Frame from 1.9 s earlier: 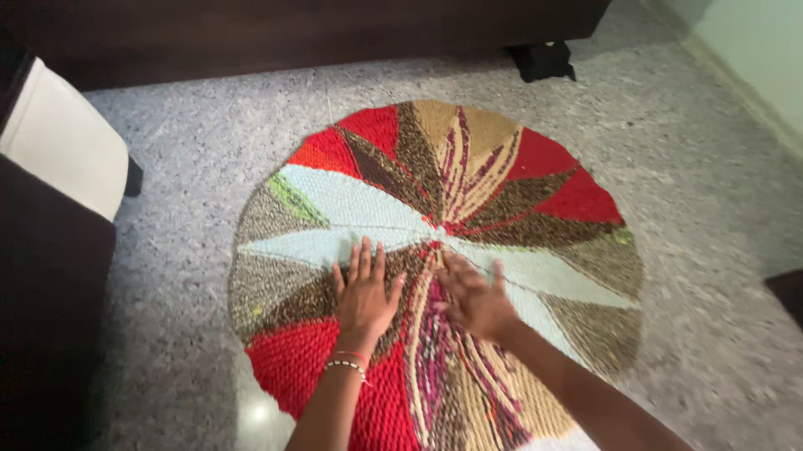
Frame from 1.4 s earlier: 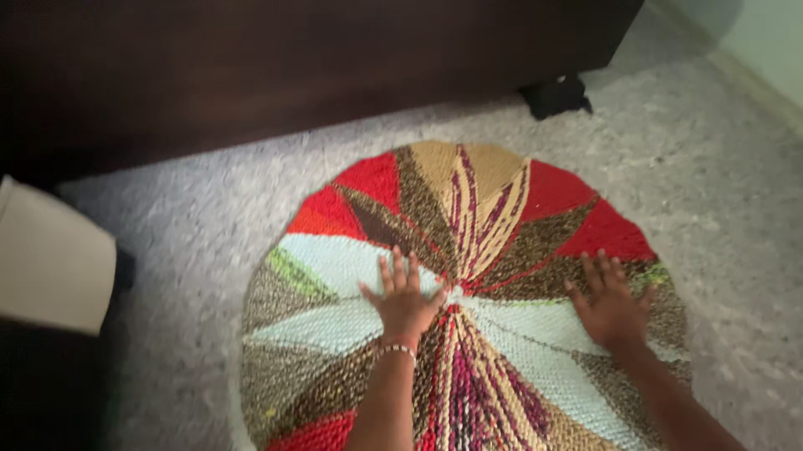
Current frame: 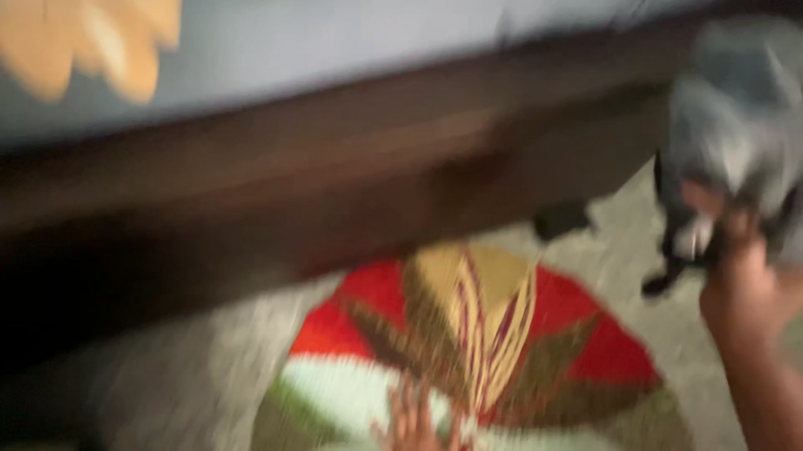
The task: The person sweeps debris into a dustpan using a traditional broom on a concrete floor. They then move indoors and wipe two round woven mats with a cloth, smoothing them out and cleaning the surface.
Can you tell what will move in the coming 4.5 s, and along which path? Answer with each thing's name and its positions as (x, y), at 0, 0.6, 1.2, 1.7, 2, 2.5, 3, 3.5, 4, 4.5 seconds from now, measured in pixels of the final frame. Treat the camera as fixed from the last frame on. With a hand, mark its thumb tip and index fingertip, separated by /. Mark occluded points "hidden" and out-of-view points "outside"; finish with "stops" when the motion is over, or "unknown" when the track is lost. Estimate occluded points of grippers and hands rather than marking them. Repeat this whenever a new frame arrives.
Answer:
grey cleaning cloth: (734, 138) (529, 329) (468, 289) (605, 387) (519, 449) (656, 382) outside outside outside outside
left hand: (451, 401)/(417, 364) (448, 434)/(415, 397) (448, 438)/(419, 400) (447, 436)/(417, 399) (447, 439)/(417, 401) (446, 435)/(416, 399) (451, 437)/(421, 402) outside/(431, 428) outside outside
right hand: (701, 224)/(716, 185) (554, 308)/(565, 292) (475, 344)/(464, 316) (543, 428)/(544, 397) outside (644, 411)/(655, 378) outside outside outside outside

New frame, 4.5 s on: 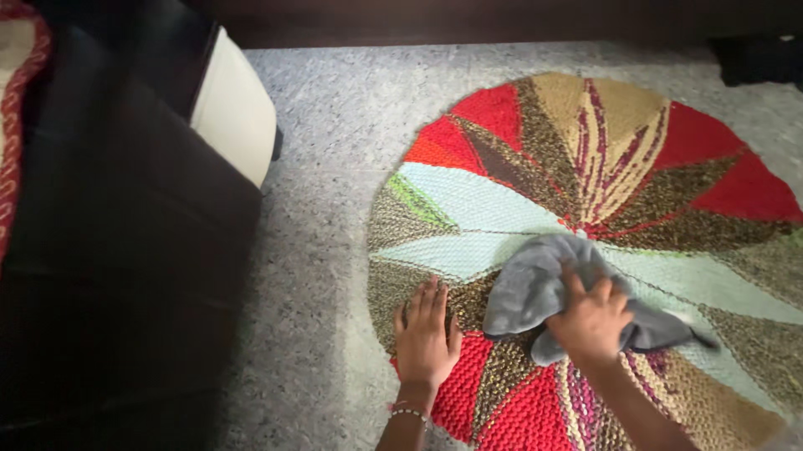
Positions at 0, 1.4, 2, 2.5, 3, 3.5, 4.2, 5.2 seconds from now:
grey cleaning cloth: (565, 294) (511, 249) (483, 262) (588, 274) (462, 341) outside (660, 321) outside
left hand: (455, 319)/(440, 285) (443, 315)/(416, 285) (436, 322)/(423, 285) (464, 382)/(422, 286) (454, 370)/(428, 298) (466, 380)/(426, 292) (502, 374)/(475, 282) unknown
right hand: (545, 315)/(561, 263) (523, 263)/(526, 206) (483, 291)/(498, 253) (604, 302)/(640, 273) (471, 386)/(478, 340) outside (665, 352)/(682, 326) unknown

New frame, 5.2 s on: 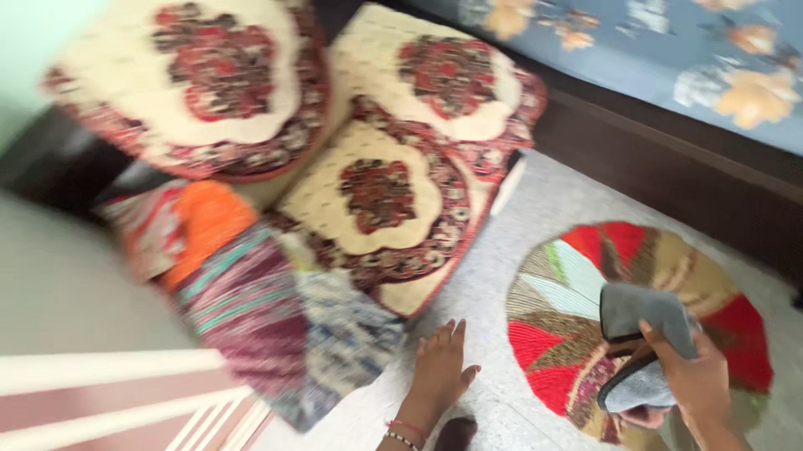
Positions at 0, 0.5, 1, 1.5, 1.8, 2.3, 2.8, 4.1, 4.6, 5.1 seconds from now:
grey cleaning cloth: (646, 338) (442, 283) (380, 208) (363, 207) stops
round woven mat with orange, purple, green and pink wedges: (257, 301) (257, 301) (257, 301) (265, 282) (265, 281) (356, 312) outside outside stops
left hand: (477, 371)/(460, 321) (297, 415)/(274, 386) (289, 327)/(237, 288) (297, 324)/(247, 283) (292, 323)/(243, 286) (244, 448)/(190, 389) outside outside outside outside
right hand: (648, 333)/(652, 341) (406, 296)/(416, 278) (334, 213)/(346, 197) (245, 243)/(272, 234) (228, 252)/(240, 233) (249, 369)/(249, 355) outside outside outside outside

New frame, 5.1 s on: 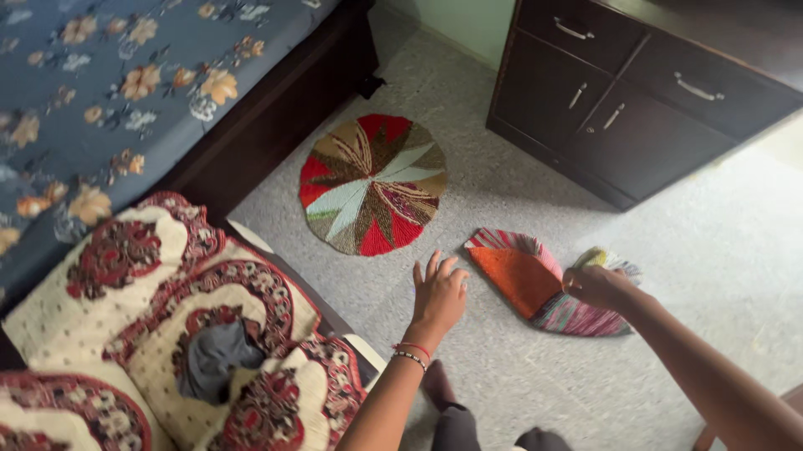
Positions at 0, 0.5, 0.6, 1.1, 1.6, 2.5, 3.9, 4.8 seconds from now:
round woven mat with orange, purple, green and pink wedges: (552, 286) (552, 286) (552, 286) (552, 286) (552, 286) (552, 286) (557, 296) (531, 301)
left hand: (464, 287)/(464, 274) (490, 236)/(494, 225) (507, 227)/(513, 217) (581, 163)/(600, 152) (623, 172)/(647, 176) (555, 187)/(574, 198) (545, 267)/(555, 264) (538, 253)/(534, 253)
right hand: (568, 288)/(567, 286) (581, 303)/(582, 300) (599, 308)/(601, 306) (635, 328)/(637, 330) (591, 349)/(599, 349) (478, 288)/(493, 293) (538, 329)/(538, 327) (491, 295)/(499, 314)

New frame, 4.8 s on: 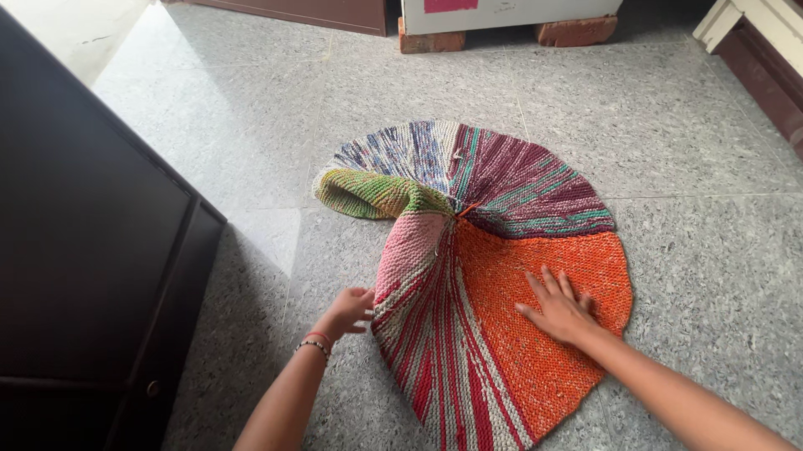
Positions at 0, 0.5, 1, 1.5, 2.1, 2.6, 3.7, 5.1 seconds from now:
round woven mat with orange, purple, green and pink wedges: (464, 244) (467, 238) (472, 232) (461, 248) (463, 249) (473, 242) (454, 230) (454, 230)
left hand: (375, 291)/(376, 300) (415, 291)/(412, 302) (379, 288)/(377, 296) (355, 344)/(356, 356) (364, 277)/(384, 290) (378, 315)/(389, 319) (400, 345)/(378, 292) (733, 287)/(720, 227)
right hand: (518, 304)/(530, 271) (534, 293)/(543, 262) (559, 275)/(567, 250) (557, 297)/(570, 271) (520, 316)/(538, 275) (539, 300)/(571, 261) (517, 342)/(532, 298) unknown

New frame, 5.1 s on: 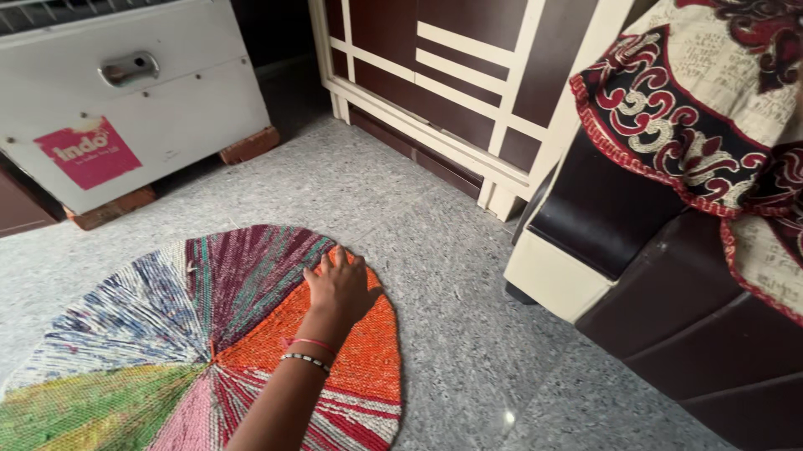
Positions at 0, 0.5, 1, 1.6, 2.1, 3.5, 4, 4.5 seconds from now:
grey cleaning cloth: hidden hidden (283, 235) (160, 401) (302, 261) (249, 227) (55, 429) (299, 244)
left hand: (381, 292)/(355, 257) (264, 382)/(245, 367) (182, 445)/(160, 437) outside outside (136, 427)/(93, 426) (151, 436)/(112, 435) outside

